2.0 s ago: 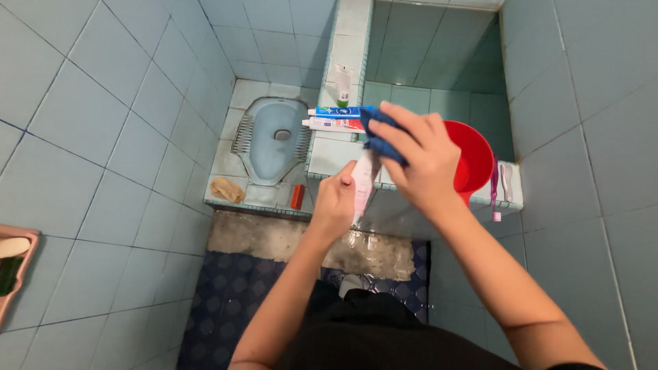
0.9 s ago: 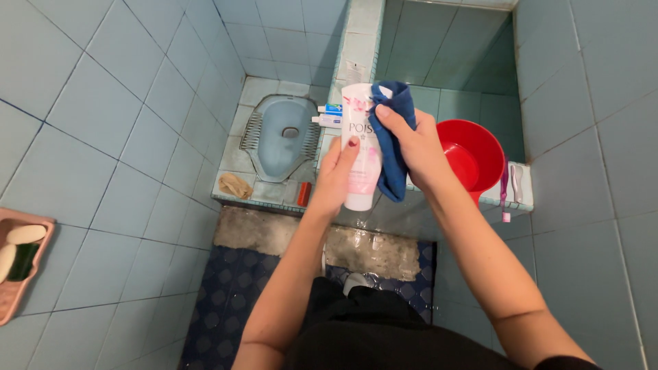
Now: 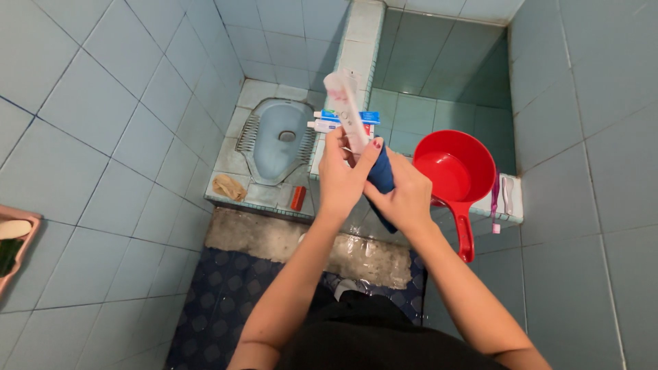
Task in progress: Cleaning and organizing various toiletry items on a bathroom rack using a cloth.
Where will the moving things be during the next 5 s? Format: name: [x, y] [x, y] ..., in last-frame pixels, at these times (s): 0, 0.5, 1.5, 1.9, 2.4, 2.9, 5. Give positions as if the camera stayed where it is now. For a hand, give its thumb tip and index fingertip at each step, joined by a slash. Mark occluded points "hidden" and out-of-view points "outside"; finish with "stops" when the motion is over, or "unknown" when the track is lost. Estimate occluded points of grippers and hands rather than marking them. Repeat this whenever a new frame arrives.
pink and white Poise tube: [352, 121] [336, 140] [315, 167] [290, 222] outside outside hidden
blue cloth: [381, 177] [416, 182] [345, 219] [348, 241] outside outside outside
left hand: [375, 143]/[355, 128] [331, 141]/[353, 129] [311, 173]/[328, 170] [282, 248]/[293, 236] outside outside outside
right hand: [361, 179]/[378, 147] [406, 175]/[415, 150] [328, 221]/[330, 179] [327, 228]/[322, 206] outside outside unknown

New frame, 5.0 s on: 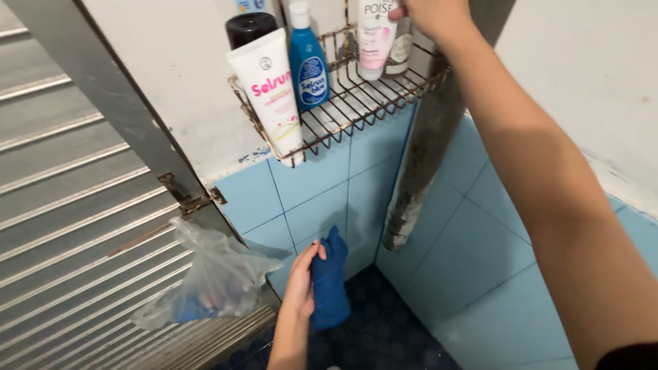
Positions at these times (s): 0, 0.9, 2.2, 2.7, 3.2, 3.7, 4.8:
blue cloth: [330, 283] [320, 278] [314, 281] [318, 279] [390, 284] outside hidden
left hand: [313, 243]/[319, 258] [309, 242]/[313, 258] [305, 243]/[307, 258] [310, 242]/[312, 255] [393, 266]/[392, 243] outside unknown

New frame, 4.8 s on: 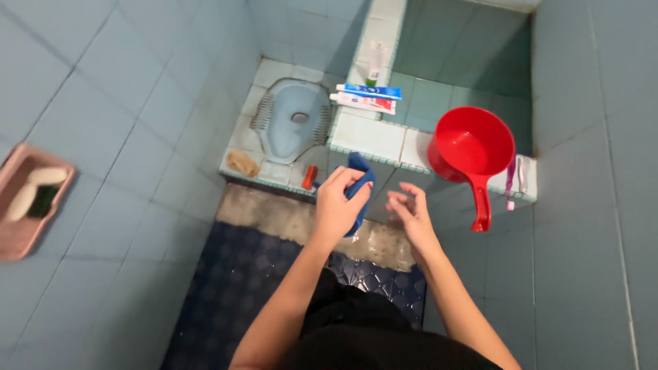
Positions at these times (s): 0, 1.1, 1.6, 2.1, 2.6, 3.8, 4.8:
blue cloth: [359, 191] [402, 160] [404, 123] [379, 90] [487, 62] [498, 171] [472, 114]
white Sariayu tube with green cap: [375, 64] [370, 65] [377, 10] [396, 23] [443, 42] [554, 101] [467, 81]
left hand: [369, 184]/[363, 179] [369, 79]/[370, 66] [375, 22]/[379, 30] [370, 39]/[387, 38] [405, 48]/[434, 56] [483, 107]/[496, 115] [430, 96]/[444, 91]
right hand: [391, 201]/[398, 189] [427, 154]/[410, 152] [432, 113]/[413, 109] [384, 75]/[388, 71] [511, 41]/[496, 38] [499, 161]/[499, 140] [477, 87]/[476, 83]

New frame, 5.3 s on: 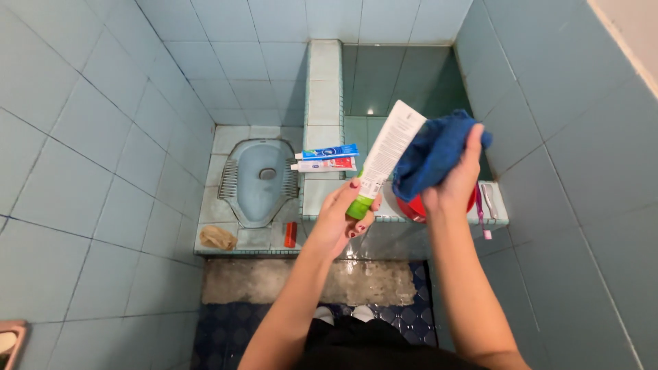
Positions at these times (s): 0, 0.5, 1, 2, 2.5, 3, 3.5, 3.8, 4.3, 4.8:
blue cloth: [434, 154] [376, 180] [429, 143] [413, 145] [412, 119] [403, 158] [445, 112] [424, 154] [381, 190] [394, 191]
white Sariayu tube with green cap: [387, 156] [387, 138] [401, 143] [380, 169] [378, 187] [366, 190] [367, 165] [342, 154] [367, 162] [365, 155]
left hand: [358, 182]/[376, 187] [367, 186]/[358, 151] [391, 187]/[377, 149] [375, 205]/[363, 183] [354, 217]/[349, 199] [348, 218]/[343, 198] [356, 211]/[348, 192] [350, 196]/[332, 179] [361, 208]/[347, 188] [363, 201]/[351, 184]
right hand: [477, 129]/[447, 121] [380, 161]/[379, 152] [452, 109]/[433, 109] [399, 136]/[404, 124] [401, 149]/[406, 113] [394, 182]/[397, 168] [433, 114]/[430, 103] [458, 131]/[431, 115] [378, 167]/[369, 161] [380, 186]/[377, 157]

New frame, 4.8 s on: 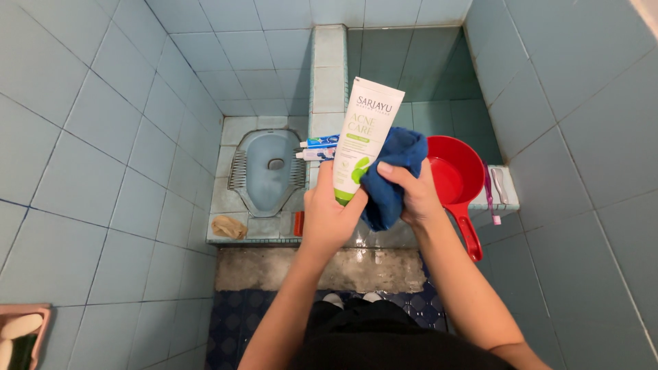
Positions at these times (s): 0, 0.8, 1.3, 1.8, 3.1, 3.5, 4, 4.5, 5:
blue cloth: [394, 175] [404, 172] [402, 175] [404, 175] [393, 184] [405, 181] [393, 186] [367, 178] [377, 197]
white Sariayu tube with green cap: [363, 139] [387, 144] [391, 145] [392, 143] [394, 132] [377, 135] [375, 134] [332, 144] [332, 155]
left hand: [361, 186]/[349, 169] [376, 193]/[361, 169] [378, 195]/[366, 168] [381, 194]/[370, 171] [365, 195]/[340, 128] [375, 193]/[346, 134] [363, 171]/[352, 135] [349, 156]/[346, 159] [331, 162]/[344, 154]
right hand: [379, 170]/[376, 141] [393, 152]/[391, 141] [396, 154]/[392, 143] [399, 150]/[396, 141] [375, 177]/[375, 155] [399, 172]/[393, 151] [377, 183]/[373, 154] [350, 198]/[361, 172] [373, 177]/[362, 173]

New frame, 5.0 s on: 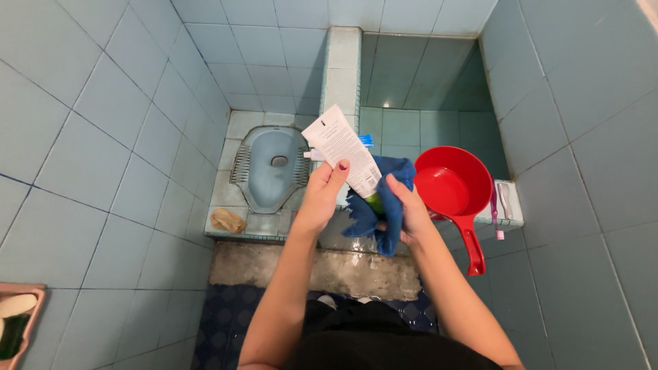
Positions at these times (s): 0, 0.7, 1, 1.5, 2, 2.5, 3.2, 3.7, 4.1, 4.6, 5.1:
blue cloth: [387, 201] [376, 185] [345, 187] [351, 161] [364, 137] [366, 144] [330, 186] [323, 266] hidden hidden hidden
white Sariayu tube with green cap: [344, 156] [321, 147] [341, 158] [312, 184] [327, 188] [339, 208] [271, 260] outside outside hidden hidden
left hand: [344, 163]/[357, 156] [316, 167]/[331, 160] [312, 178]/[324, 179] [292, 193]/[303, 196] [299, 206]/[313, 212] [319, 228]/[330, 227] [277, 283]/[279, 271] outside outside outside outside
right hand: [385, 181]/[373, 176] [356, 180]/[368, 167] [335, 184]/[345, 156] [329, 150]/[340, 137] [364, 125]/[361, 109] [347, 148]/[346, 137] [333, 207]/[324, 185] outside outside unknown

